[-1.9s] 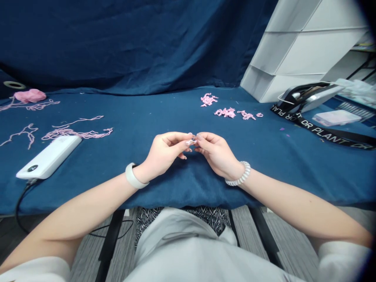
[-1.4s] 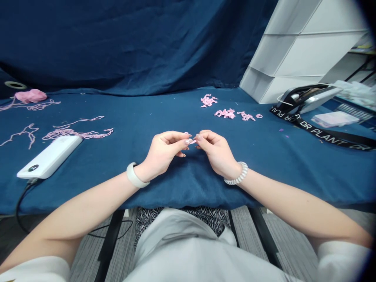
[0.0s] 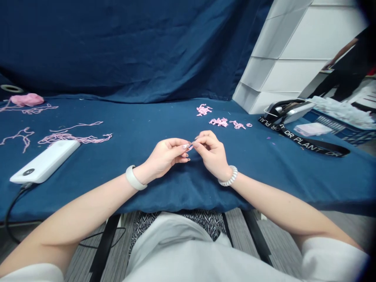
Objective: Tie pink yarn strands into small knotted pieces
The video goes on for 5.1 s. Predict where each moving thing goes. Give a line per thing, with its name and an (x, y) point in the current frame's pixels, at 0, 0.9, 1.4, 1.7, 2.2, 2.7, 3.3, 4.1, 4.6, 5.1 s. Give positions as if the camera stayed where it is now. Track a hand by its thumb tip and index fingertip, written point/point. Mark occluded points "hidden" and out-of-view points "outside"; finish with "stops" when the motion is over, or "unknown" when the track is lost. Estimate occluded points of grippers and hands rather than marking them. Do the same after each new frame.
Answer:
small knotted pink yarn piece: (192, 145) (191, 152) (192, 154) (192, 155) (192, 153) (191, 153) (190, 153) (191, 155) (190, 158) (189, 159)
left hand: (192, 147)/(191, 147) (196, 158)/(188, 157) (195, 155)/(189, 156) (195, 156)/(190, 158) (195, 152)/(188, 155) (192, 151)/(183, 153) (192, 152)/(185, 155) (195, 152)/(183, 155) (194, 156)/(186, 159) (193, 156)/(188, 160)
right hand: (193, 144)/(194, 147) (191, 147)/(189, 142) (189, 146)/(192, 163) (187, 150)/(193, 160) (190, 148)/(195, 156) (194, 149)/(194, 155) (195, 153)/(196, 158) (197, 155)/(197, 158) (194, 160)/(192, 161) (193, 161)/(191, 161)

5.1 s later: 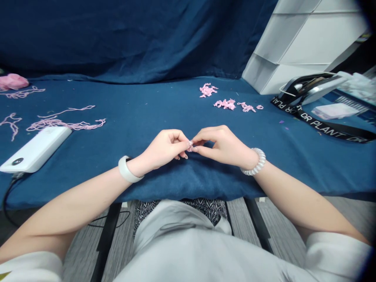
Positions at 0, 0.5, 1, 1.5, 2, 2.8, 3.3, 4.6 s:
small knotted pink yarn piece: (190, 146) (191, 160) (191, 154) (196, 141) (197, 140) (193, 141) (195, 135) (193, 136)
left hand: (195, 143)/(189, 148) (192, 134)/(188, 139) (192, 139)/(187, 139) (196, 144)/(195, 142) (193, 143)/(195, 141) (188, 143)/(189, 145) (189, 142)/(190, 144) (199, 138)/(194, 142)
right hand: (194, 149)/(192, 149) (193, 161)/(194, 164) (193, 155)/(197, 159) (195, 141)/(197, 147) (196, 140)/(197, 146) (193, 143)/(189, 136) (198, 134)/(196, 137) (196, 136)/(194, 139)

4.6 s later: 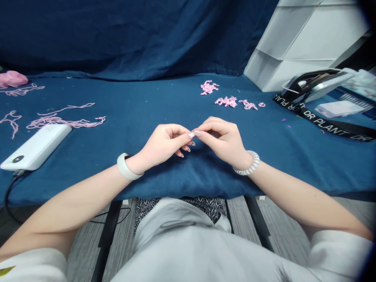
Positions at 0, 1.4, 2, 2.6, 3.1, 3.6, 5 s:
right hand: (196, 134)/(194, 137) (190, 137)/(192, 141) (190, 139)/(188, 140) (195, 129)/(197, 139) (196, 126)/(195, 138) (194, 130)/(198, 139) (192, 128)/(195, 139)

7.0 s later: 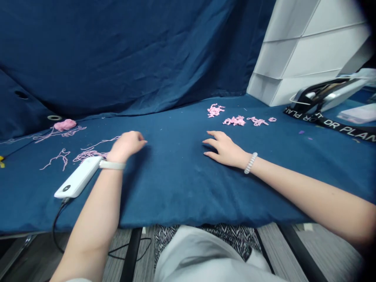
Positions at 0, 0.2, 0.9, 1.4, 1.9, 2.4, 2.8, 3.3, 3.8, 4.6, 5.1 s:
pink yarn strand: hidden hidden (109, 139) (75, 137) (85, 119) (197, 150) (196, 173) (190, 154) (184, 142) (190, 137) (191, 127)
left hand: (149, 145)/(146, 146) (132, 150)/(126, 151) (115, 130)/(108, 126) (61, 118)/(64, 107) (83, 113)/(79, 108) (203, 145)/(202, 136) (190, 141)/(189, 139) (169, 134)/(167, 130) (154, 124)/(152, 121) (150, 122)/(152, 120) (149, 121)/(148, 115)
right hand: (206, 152)/(203, 142) (205, 153)/(202, 145) (205, 152)/(202, 146) (204, 152)/(202, 146) (204, 152)/(202, 145) (193, 156)/(190, 150) (192, 161)/(196, 164) (194, 165)/(198, 169) (210, 146)/(211, 152) (225, 135)/(228, 138) (232, 123)/(234, 125)

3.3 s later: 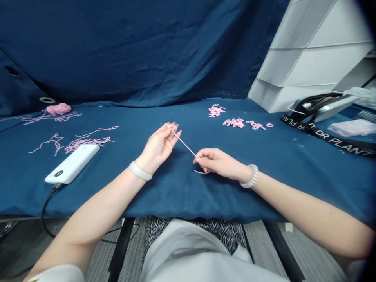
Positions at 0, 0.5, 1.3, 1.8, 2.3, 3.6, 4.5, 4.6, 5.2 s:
pink yarn strand: (190, 150) (185, 138) (191, 133) (193, 123) (188, 160) (198, 166) (204, 162) stops
left hand: (170, 128)/(169, 124) (157, 116)/(155, 113) (153, 115)/(155, 113) (152, 113)/(151, 107) (177, 126)/(175, 128) (205, 156)/(204, 158) (207, 163)/(202, 167) (208, 164)/(201, 168) (209, 168)/(200, 172)
right hand: (194, 161)/(197, 165) (210, 144)/(210, 151) (225, 135)/(227, 138) (233, 124)/(235, 126) (212, 151)/(209, 153) (207, 159)/(206, 152) (208, 162)/(201, 150) (207, 163)/(200, 151) (207, 165)/(203, 166)

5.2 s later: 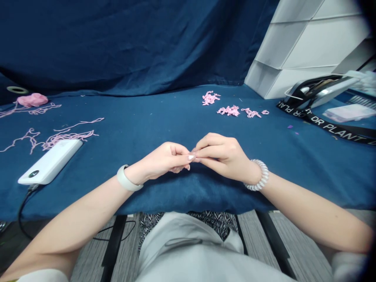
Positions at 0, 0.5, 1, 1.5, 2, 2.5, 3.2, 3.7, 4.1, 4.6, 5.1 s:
pink yarn strand: (194, 157) (206, 130) (208, 130) (207, 128) (205, 158) (192, 149) (190, 155) (191, 157) stops
left hand: (199, 162)/(191, 166) (189, 146)/(192, 146) (188, 146)/(189, 147) (185, 146)/(186, 148) (202, 192)/(202, 192) (192, 144)/(193, 145) (192, 146)/(188, 151) (198, 149)/(191, 155) (197, 150)/(189, 157) (196, 152)/(190, 159) (198, 156)/(190, 161)
right hand: (197, 159)/(193, 160) (225, 118)/(224, 125) (232, 110)/(231, 115) (233, 109)/(232, 115) (204, 132)/(204, 137) (200, 139)/(201, 143) (200, 144)/(198, 147) (197, 149)/(196, 152) (197, 152)/(198, 155) stops

